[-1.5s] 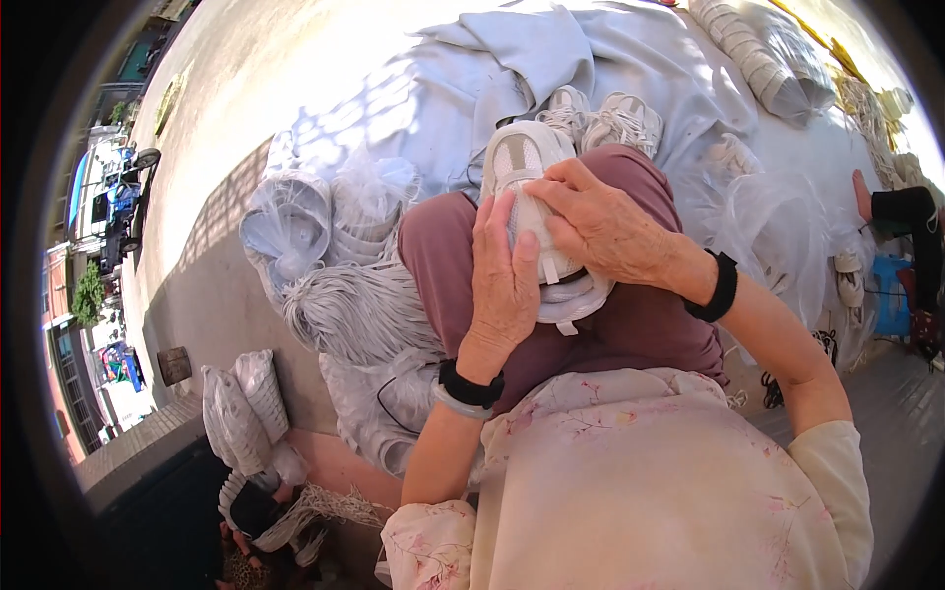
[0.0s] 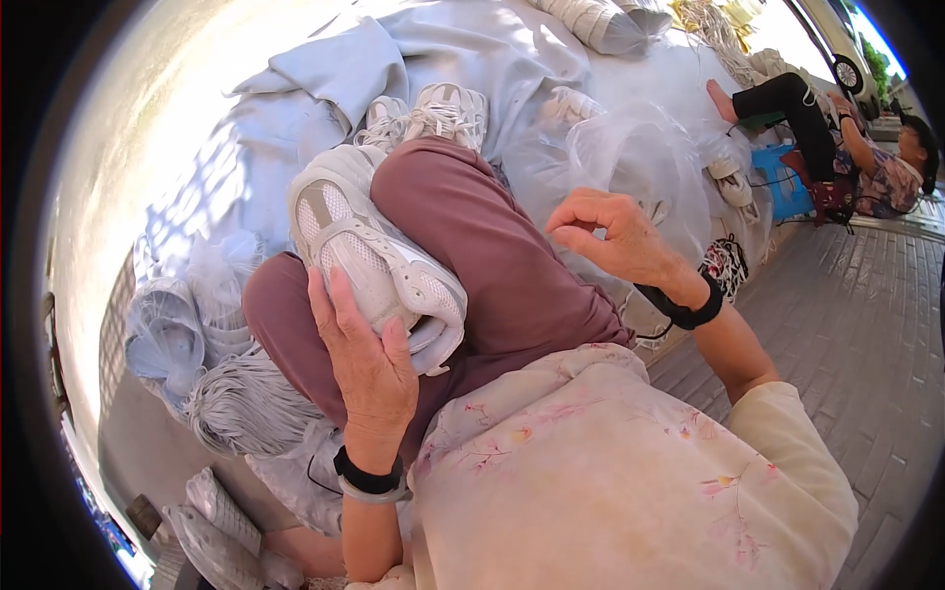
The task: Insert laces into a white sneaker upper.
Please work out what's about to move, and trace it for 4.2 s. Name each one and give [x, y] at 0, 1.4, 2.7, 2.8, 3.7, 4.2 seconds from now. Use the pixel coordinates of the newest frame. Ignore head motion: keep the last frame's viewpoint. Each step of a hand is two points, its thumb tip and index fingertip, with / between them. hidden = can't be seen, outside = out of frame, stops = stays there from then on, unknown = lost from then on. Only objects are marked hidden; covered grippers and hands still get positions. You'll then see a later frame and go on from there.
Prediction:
white sneaker upper: [376, 265] [337, 291] stops
large bundle of white laces: [254, 401] [272, 393] [279, 465] [292, 451] [246, 542] [244, 518]
left hand: [391, 318]/[335, 269] [228, 393]/[230, 395] [314, 499]/[295, 437] [348, 478]/[325, 422] outside/[246, 580] [273, 554]/[229, 495]
right hand: [562, 236]/[558, 231] [437, 221]/[440, 240] [353, 457]/[321, 438] [372, 448]/[348, 430] [326, 510]/[301, 504] [301, 519]/[257, 508]

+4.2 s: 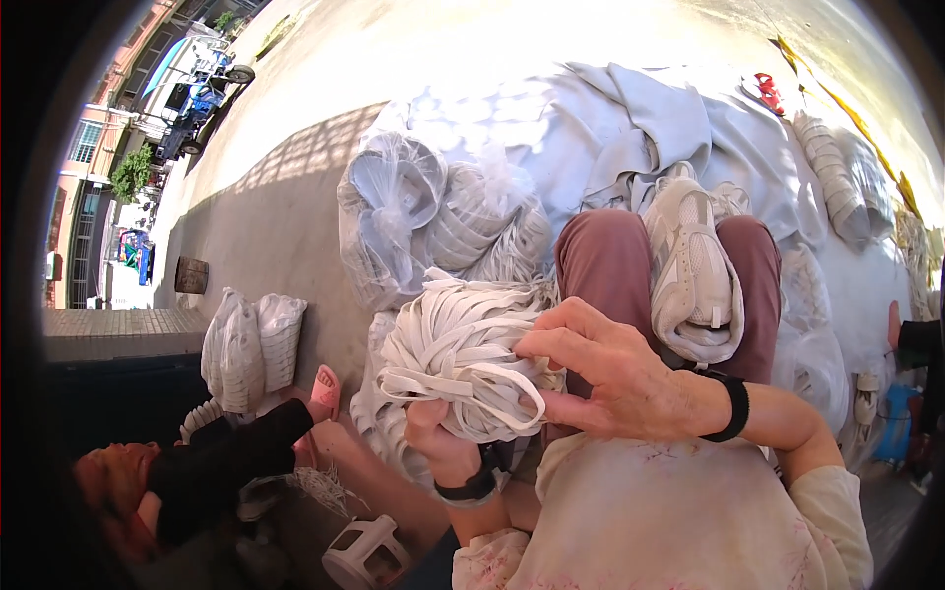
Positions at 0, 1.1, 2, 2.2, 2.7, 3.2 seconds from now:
large bundle of white laces: [465, 354] [513, 335] [524, 334] [524, 334] [511, 339] [503, 352]
left hand: [426, 406]/[417, 328] [476, 352]/[480, 299] [498, 345]/[497, 299] [500, 344]/[496, 300] [521, 335]/[515, 299] [573, 343]/[535, 285]
right hand: [540, 396]/[523, 354] [562, 369]/[568, 342] [568, 346]/[573, 328] [572, 343]/[579, 330] [577, 342]/[584, 329] [578, 339]/[581, 332]

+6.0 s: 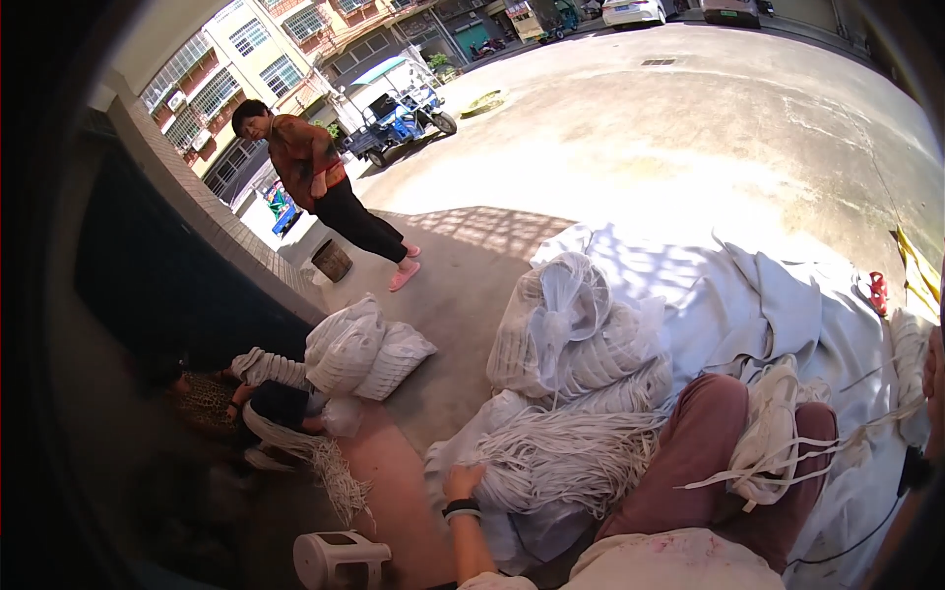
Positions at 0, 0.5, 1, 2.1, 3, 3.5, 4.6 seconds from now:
large bundle of white laces: [558, 457] [535, 458] stops
small bunch of white laces: hidden [797, 429] [798, 417] [761, 515] [757, 506] stops
left hand: [482, 464]/[464, 470] [798, 454]/[811, 391] [712, 340]/[711, 344] [555, 455]/[546, 436] [752, 466]/[748, 429] [739, 481]/[746, 439] [740, 449]/[739, 419]

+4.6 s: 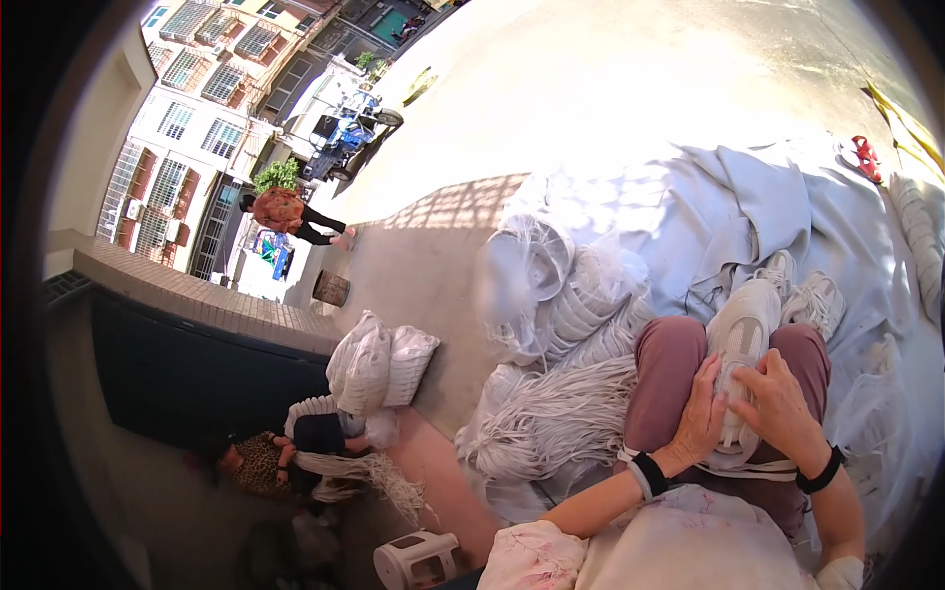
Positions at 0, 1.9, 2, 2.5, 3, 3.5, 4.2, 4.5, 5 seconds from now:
single white lace: hidden [721, 481] [721, 481] [722, 478] [767, 434] [778, 479] [743, 438] [711, 449] [795, 394]
left hand: [720, 392]/[713, 357] [674, 477]/[684, 463] [677, 477]/[687, 463] [665, 478]/[663, 472] [425, 388]/[432, 409] [388, 382]/[391, 390] [721, 420]/[712, 410] [709, 449]/[712, 412] [636, 386]/[646, 373]
right hand: [740, 405]/[740, 375] [761, 491]/[760, 485] [761, 491]/[760, 486] [779, 479]/[775, 477] unknown

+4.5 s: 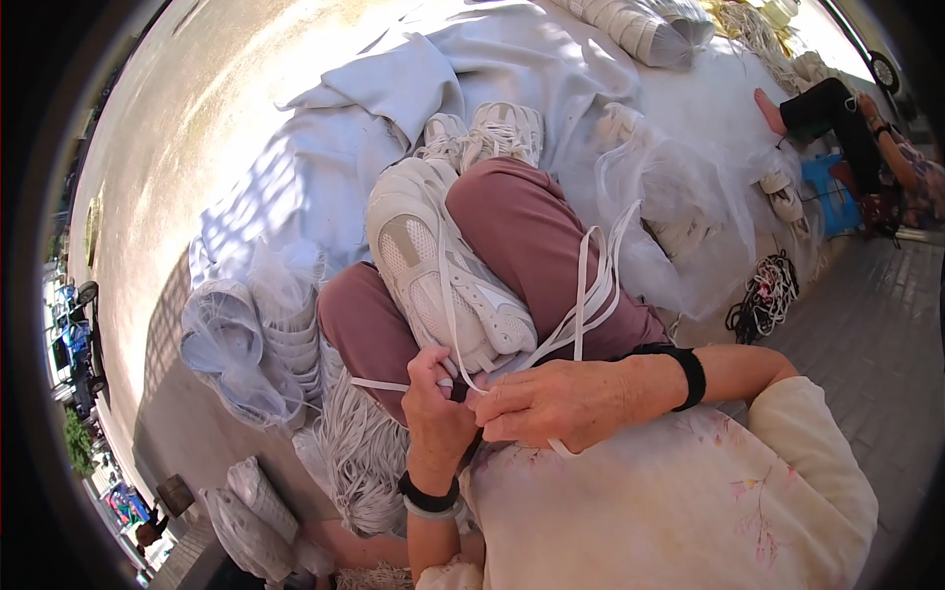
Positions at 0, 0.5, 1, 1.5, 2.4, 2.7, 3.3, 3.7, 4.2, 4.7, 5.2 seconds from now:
single white lace: [475, 383] [510, 259] [484, 271] [528, 245] [481, 266] [473, 265] [479, 262] [482, 265] [433, 270] stops
left hand: [481, 375]/[441, 348] [329, 415]/[325, 394] [342, 433]/[323, 399] [382, 423]/[365, 399] [410, 321]/[411, 323] [410, 319]/[413, 329] [408, 291]/[411, 307] [410, 288]/[413, 306] [410, 288]/[413, 305] [417, 290]/[412, 307] [418, 294]/[414, 311]
right hand: [531, 436]/[499, 435] [628, 211]/[605, 192] [517, 267]/[505, 256] [592, 218]/[576, 198] [497, 272]/[504, 264] [485, 274]/[485, 256] [499, 268]/[500, 259] [505, 264]/[505, 257] [452, 266]/[453, 258] [447, 264]/[456, 265] [452, 270]/[452, 267]

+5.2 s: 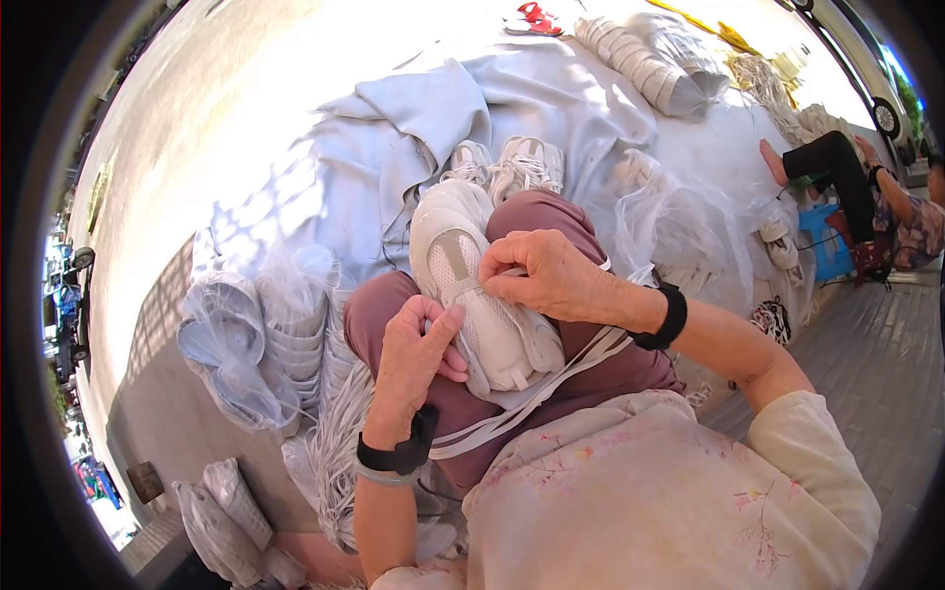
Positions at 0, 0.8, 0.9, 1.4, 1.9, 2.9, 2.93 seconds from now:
single white lace: [472, 288] [465, 291] [463, 294] [469, 290] [494, 285] [478, 277] [480, 278]
left hand: [458, 307]/[449, 324] [447, 309]/[441, 303] [446, 307]/[442, 298] [453, 302]/[449, 295] [443, 311]/[445, 301] [380, 335]/[396, 323] [382, 337]/[400, 326]
right hand: [497, 288]/[496, 285] [484, 289]/[482, 283] [489, 291]/[487, 285] [487, 292]/[486, 284] [523, 255]/[518, 246] [435, 397]/[437, 394] [437, 387]/[437, 387]

